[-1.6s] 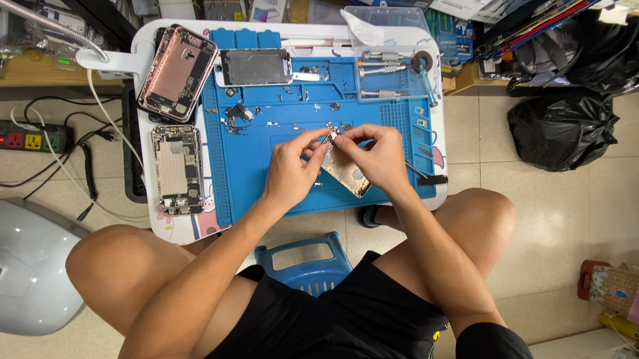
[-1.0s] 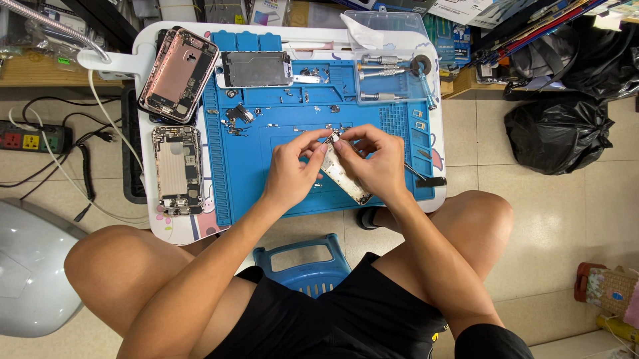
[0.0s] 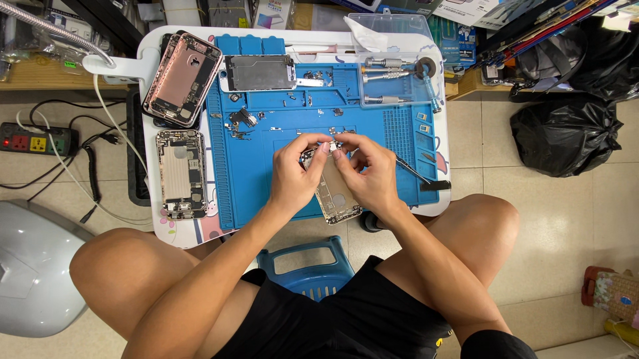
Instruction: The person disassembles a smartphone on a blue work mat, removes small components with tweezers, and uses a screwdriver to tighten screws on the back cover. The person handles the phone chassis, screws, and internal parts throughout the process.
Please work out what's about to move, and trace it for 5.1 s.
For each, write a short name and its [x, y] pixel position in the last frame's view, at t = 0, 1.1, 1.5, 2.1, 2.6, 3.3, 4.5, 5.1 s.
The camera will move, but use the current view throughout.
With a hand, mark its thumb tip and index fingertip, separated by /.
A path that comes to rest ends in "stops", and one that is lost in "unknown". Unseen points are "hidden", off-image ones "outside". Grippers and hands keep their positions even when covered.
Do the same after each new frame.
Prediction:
left hand: [324, 143]/[332, 138] [327, 145]/[334, 140] [327, 149]/[334, 143] [326, 154]/[332, 144] [329, 153]/[333, 146] [330, 156]/[334, 149] [329, 154]/[337, 145] [326, 151]/[335, 146]
right hand: [339, 151]/[336, 137] [337, 154]/[328, 152] [341, 152]/[331, 154] [339, 155]/[326, 151] [339, 156]/[327, 152] [340, 157]/[329, 160] [340, 155]/[329, 158] [339, 154]/[333, 167]

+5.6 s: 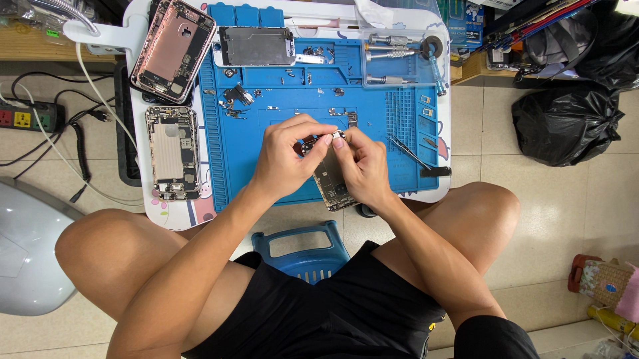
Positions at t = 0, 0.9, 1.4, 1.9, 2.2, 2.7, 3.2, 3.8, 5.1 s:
gold phone back housing: [330, 171] [327, 169] [327, 169] [329, 171] [329, 171] [330, 171] [327, 169] [317, 152] [308, 167]
left hand: [327, 134]/[337, 130] [326, 136]/[326, 135] [330, 138]/[328, 134] [324, 133]/[332, 135] [323, 133]/[329, 135] [326, 133]/[331, 130] [326, 129]/[331, 126] [330, 138]/[324, 97] [326, 145]/[327, 132]
right hand: [340, 139]/[336, 154] [334, 140]/[333, 156] [334, 140]/[333, 154] [338, 140]/[335, 156] [338, 140]/[334, 156] [340, 138]/[340, 162] [346, 135]/[346, 161] [352, 127]/[342, 137] [339, 144]/[333, 138]

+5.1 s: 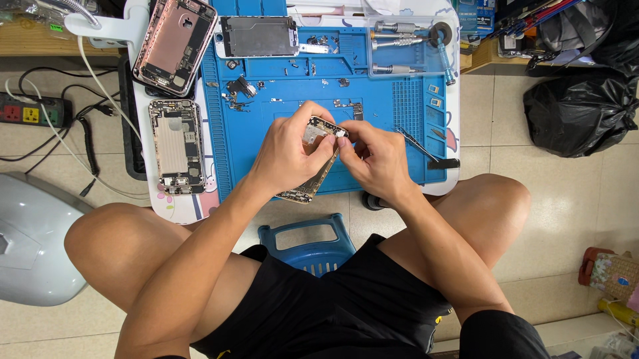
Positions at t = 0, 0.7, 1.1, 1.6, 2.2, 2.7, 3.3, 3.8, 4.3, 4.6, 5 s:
gold phone back housing: [313, 160] [313, 166] [307, 167] [309, 130] [310, 135] [310, 131] [322, 118] [301, 135] stops
light blue precision screwdriver: [444, 59] [444, 59] [444, 59] [444, 59] [444, 59] [450, 54] [511, 35] [480, 88] [472, 97] [425, 107] [396, 144]
left hand: [331, 138]/[332, 124] [335, 142]/[334, 136] [334, 145]/[336, 132] [312, 148]/[315, 110] [309, 158]/[317, 122] [317, 155]/[322, 111] [291, 128]/[288, 109] [287, 145]/[280, 146] [280, 156]/[272, 159] [293, 153]/[289, 158] [322, 132]/[332, 134]
right hand: [344, 136]/[338, 130] [342, 142]/[343, 143] [343, 141]/[341, 151] [348, 133]/[339, 138] [443, 81]/[430, 86] [446, 71]/[456, 65] [508, 51]/[507, 46] [524, 70]/[490, 72] [501, 65]/[471, 77] [434, 91]/[409, 94] [363, 142]/[365, 134]

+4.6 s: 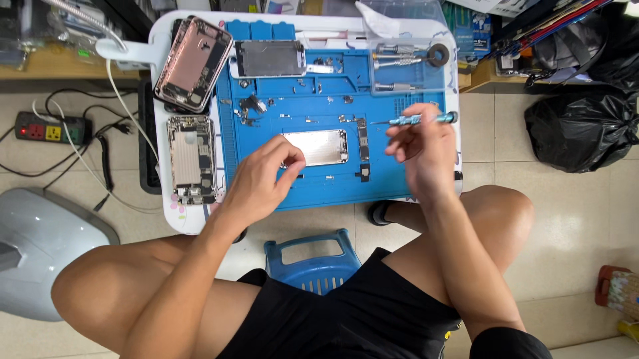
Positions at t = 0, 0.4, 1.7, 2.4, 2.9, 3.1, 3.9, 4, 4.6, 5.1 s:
light blue precision screwdriver: [419, 120] [394, 151] [389, 148] [386, 146] [394, 138] [399, 133] [366, 143] [363, 143] [358, 145] [355, 147]
left hand: [304, 166]/[300, 170] [330, 146]/[339, 148] [338, 146]/[346, 147] [338, 144]/[344, 145] [330, 139]/[342, 140] [334, 169]/[336, 161] [337, 188]/[338, 165] [335, 187]/[337, 166] stops
right hand: [429, 108]/[408, 112] [367, 153]/[369, 147] [362, 148]/[363, 145] [360, 145]/[362, 143] [372, 137]/[370, 137] [379, 132]/[376, 135] [353, 145]/[353, 150] [350, 146]/[352, 150] [346, 148]/[348, 151] [345, 150]/[345, 152]

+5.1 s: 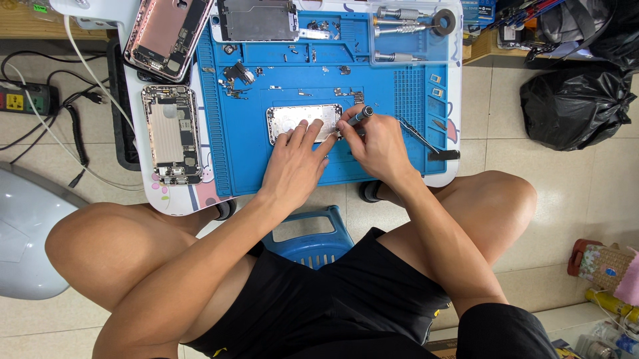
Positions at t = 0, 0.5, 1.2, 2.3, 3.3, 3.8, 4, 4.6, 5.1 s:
light blue precision screwdriver: [356, 119] [355, 118] [353, 120] [351, 121] [351, 121] [353, 119] [349, 122] [345, 121] [344, 127]
right hand: [343, 121]/[343, 123] [342, 123]/[341, 122] [341, 124]/[341, 124] [340, 126]/[341, 124] [341, 126]/[340, 125] [340, 127]/[347, 108] [337, 123]/[342, 111] [342, 120]/[347, 120] [349, 129]/[349, 124]

